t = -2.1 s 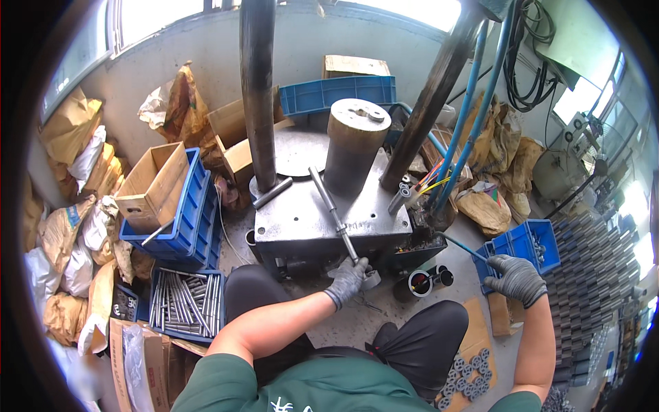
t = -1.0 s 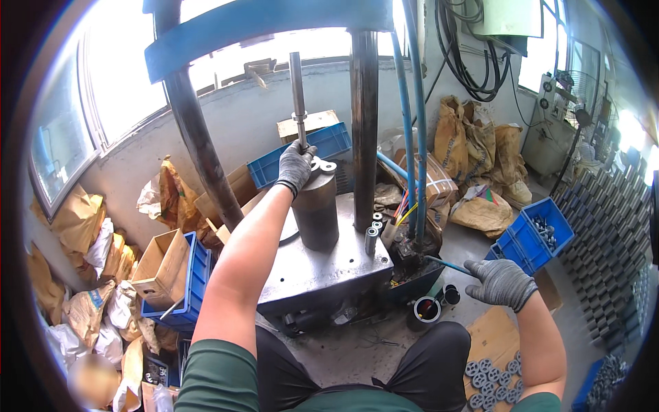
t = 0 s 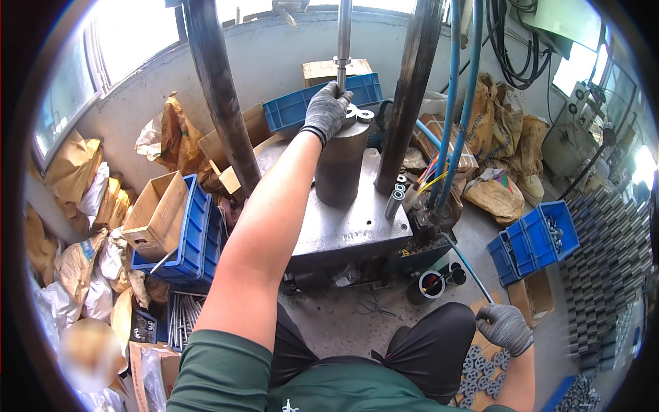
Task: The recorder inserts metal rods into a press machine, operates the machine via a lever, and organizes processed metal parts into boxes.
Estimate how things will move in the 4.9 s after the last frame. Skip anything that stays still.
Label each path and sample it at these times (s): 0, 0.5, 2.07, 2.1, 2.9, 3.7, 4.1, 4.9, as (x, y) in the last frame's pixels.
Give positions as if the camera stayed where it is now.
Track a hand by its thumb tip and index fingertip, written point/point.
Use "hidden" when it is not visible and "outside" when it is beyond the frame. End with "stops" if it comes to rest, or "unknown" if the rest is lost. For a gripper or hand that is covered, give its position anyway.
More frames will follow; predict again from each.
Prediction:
long steel sleeve tube: (345, 27) (343, 28) (341, 39) (341, 40) (340, 37) (336, 41) (337, 43) (337, 47)
blue press lever with ball knob: (471, 271) (471, 268) (479, 254) (485, 251) (470, 271) (471, 268) (472, 263) (485, 247)
left hand: (350, 93)/(346, 94) (349, 93)/(343, 94) (348, 92)/(342, 94) (348, 92)/(342, 94) (340, 78)/(346, 85) (335, 85)/(342, 86) stops
right hand: (479, 322)/(482, 319) (482, 316)/(486, 313) (504, 279)/(502, 272) (513, 257)/(512, 250) (483, 323)/(480, 318) (486, 315)/(483, 312) (492, 303)/(487, 295) (525, 238)/(524, 231)

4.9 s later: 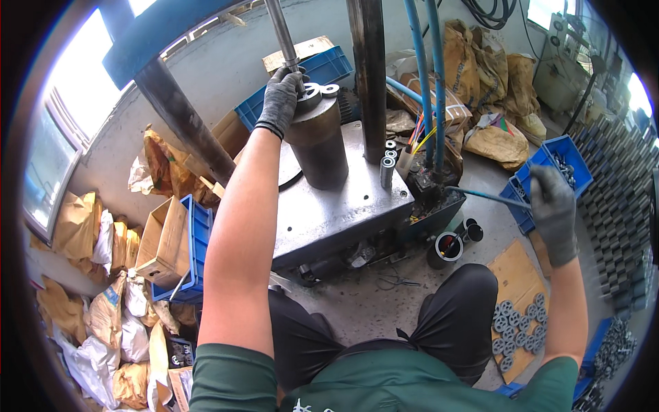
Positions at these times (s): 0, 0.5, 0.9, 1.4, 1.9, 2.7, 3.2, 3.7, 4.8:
steel shaft with gear wheel: (300, 87) (299, 87) (298, 85) (292, 88) (302, 84) (302, 84) (297, 85) (294, 88) (287, 74)
long steel sleeve tube: (281, 32) (280, 29) (279, 28) (271, 29) (279, 24) (279, 24) (279, 24) (272, 28) (199, 48)
blue press lever with ball knob: (493, 198) (489, 149) (489, 149) (481, 152) (483, 153) (499, 208) stops
small ring bearing: hidden hidden hidden hidden (377, 156) (383, 223) (383, 197) (383, 214) (321, 91)
left hand: (297, 72)/(302, 69) (291, 73)/(290, 64) (286, 63)/(291, 63) (272, 72)/(274, 67) (380, 169)/(379, 161) (386, 217)/(385, 201) (283, 60)/(277, 57) (283, 56)/(294, 66) (234, 54)/(256, 59)
right hand: (533, 181)/(531, 173) (498, 74)/(505, 81) (497, 80)/(504, 85) (494, 84)/(501, 87) (502, 97)/(506, 97) (386, 242)/(385, 216) (379, 205)/(382, 193) (382, 220)/(384, 207) (315, 101)/(318, 87)

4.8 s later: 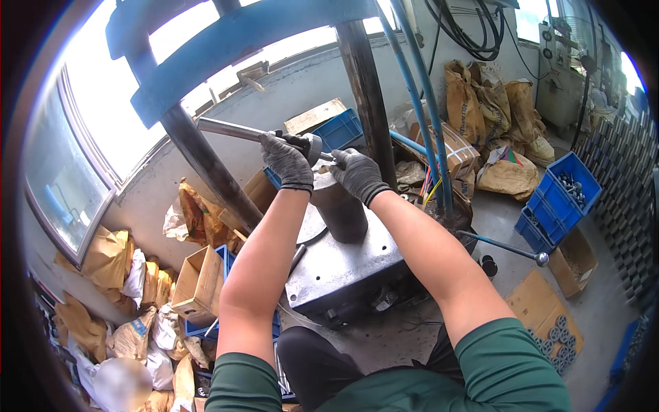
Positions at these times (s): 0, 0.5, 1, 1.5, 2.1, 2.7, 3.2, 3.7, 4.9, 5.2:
steel shaft with gear wheel: (306, 148) (318, 143) (322, 143) stops
long steel sleeve tube: (232, 130) (255, 104) (277, 82) (271, 86) (292, 74) (295, 73) (297, 69) (297, 69) (298, 79) (297, 78)
blue press lever with ball knob: (499, 244) (499, 244) (482, 239) (489, 212) (490, 220) (485, 242) (491, 258) (492, 255) (491, 201) (493, 234)
left hand: (260, 132)/(278, 134) (280, 113)/(294, 120) (296, 99)/(308, 113) (289, 101)/(302, 114) (305, 93)/(314, 107) stops
right hand: (331, 168)/(333, 154) (334, 168)/(339, 155) (496, 251)/(495, 242) (501, 171)/(500, 158) (508, 186)/(506, 164) (517, 266)/(506, 255) (515, 304)/(512, 302) (519, 299)/(513, 296) (502, 145)/(499, 123) (521, 224)/(512, 207)

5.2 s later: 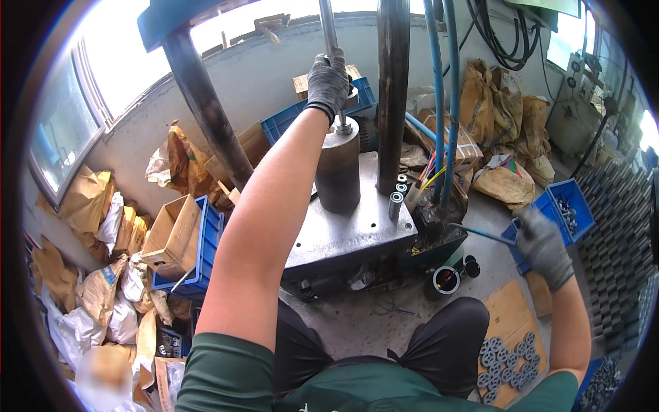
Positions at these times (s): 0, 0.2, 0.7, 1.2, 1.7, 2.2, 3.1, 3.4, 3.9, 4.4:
steel shaft with gear wheel: (340, 101) (341, 100) (341, 101) (341, 101) (343, 102) (342, 103) (341, 103) (342, 103) (340, 102) (347, 164)
long steel sleeve tube: (328, 27) (329, 24) (328, 20) (329, 25) (332, 29) (331, 32) (331, 35) (332, 36) (330, 37) (252, 127)
blue press lever with ball knob: (489, 236) (481, 260) (482, 258) (482, 257) (482, 255) (481, 254) (482, 255) (481, 255) (488, 206) (490, 205)
small ring bearing: (344, 129) (344, 128) (343, 129) (343, 129) (344, 129) (343, 129) (344, 129) (344, 128) (343, 128) (353, 202)
left hand: (336, 46)/(339, 67) (339, 45)/(342, 66) (339, 47)/(341, 66) (339, 48)/(341, 67) (340, 48)/(342, 68) (339, 48)/(341, 67) (339, 49)/(341, 68) (339, 49)/(342, 68) (339, 48)/(341, 68) (300, 147)/(337, 148)
right hand: (523, 233)/(518, 214) (498, 311)/(494, 304) (500, 305)/(495, 298) (503, 304)/(498, 297) (503, 302)/(497, 295) (504, 302)/(497, 295) (506, 301)/(496, 293) (506, 301)/(497, 295) (522, 153)/(522, 148) (517, 152)/(518, 149)

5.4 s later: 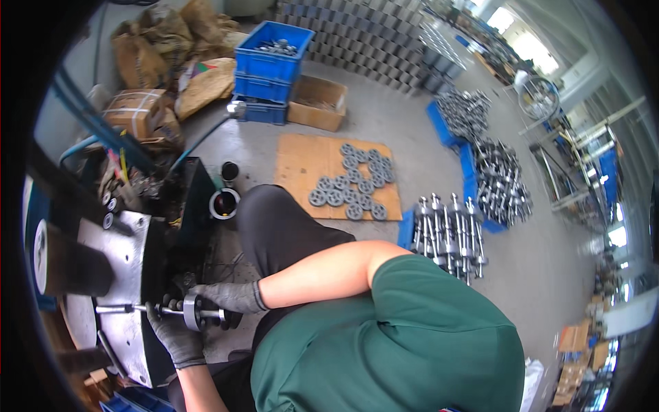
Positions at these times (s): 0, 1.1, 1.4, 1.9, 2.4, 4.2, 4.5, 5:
steel shaft with gear wheel: (192, 312) (484, 226) (477, 249) (474, 255) (477, 247) hidden hidden hidden
left hand: (147, 300)/(165, 298) (211, 265)/(214, 259) (210, 267)/(214, 264) (201, 273)/(206, 266) (212, 282)/(210, 265) outside outside outside
right hand: (195, 290)/(199, 311) (493, 214)/(494, 212) (486, 256)/(492, 258) (478, 255)/(482, 259) (482, 246)/(488, 253) (213, 214)/(210, 213) (213, 205)/(213, 206) (158, 257)/(151, 260)

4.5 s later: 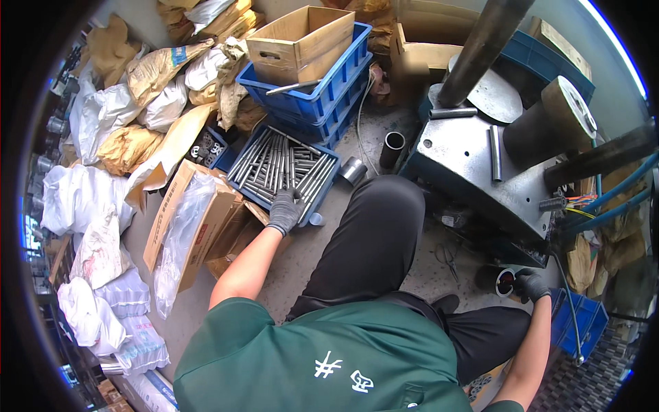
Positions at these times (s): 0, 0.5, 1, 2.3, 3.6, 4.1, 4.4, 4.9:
plain steel rod: (289, 185) (306, 136) (509, 155) (532, 209) (460, 387) (430, 392) (436, 387) (431, 369)
small ring bearing: hidden hidden (564, 195) (563, 213) hidden hidden hidden hidden
left hand: (299, 201)/(296, 195) (305, 105)/(303, 107) (521, 135)/(515, 126) (502, 212)/(504, 201) (488, 154)/(486, 144) (488, 148)/(484, 138) stops
right hand: (515, 280)/(513, 277) (524, 244)/(523, 233) (552, 206)/(561, 199) (564, 217)/(569, 203) (467, 387)/(465, 385) (436, 399)/(432, 395) (443, 384)/(440, 384) (440, 377)/(432, 390)

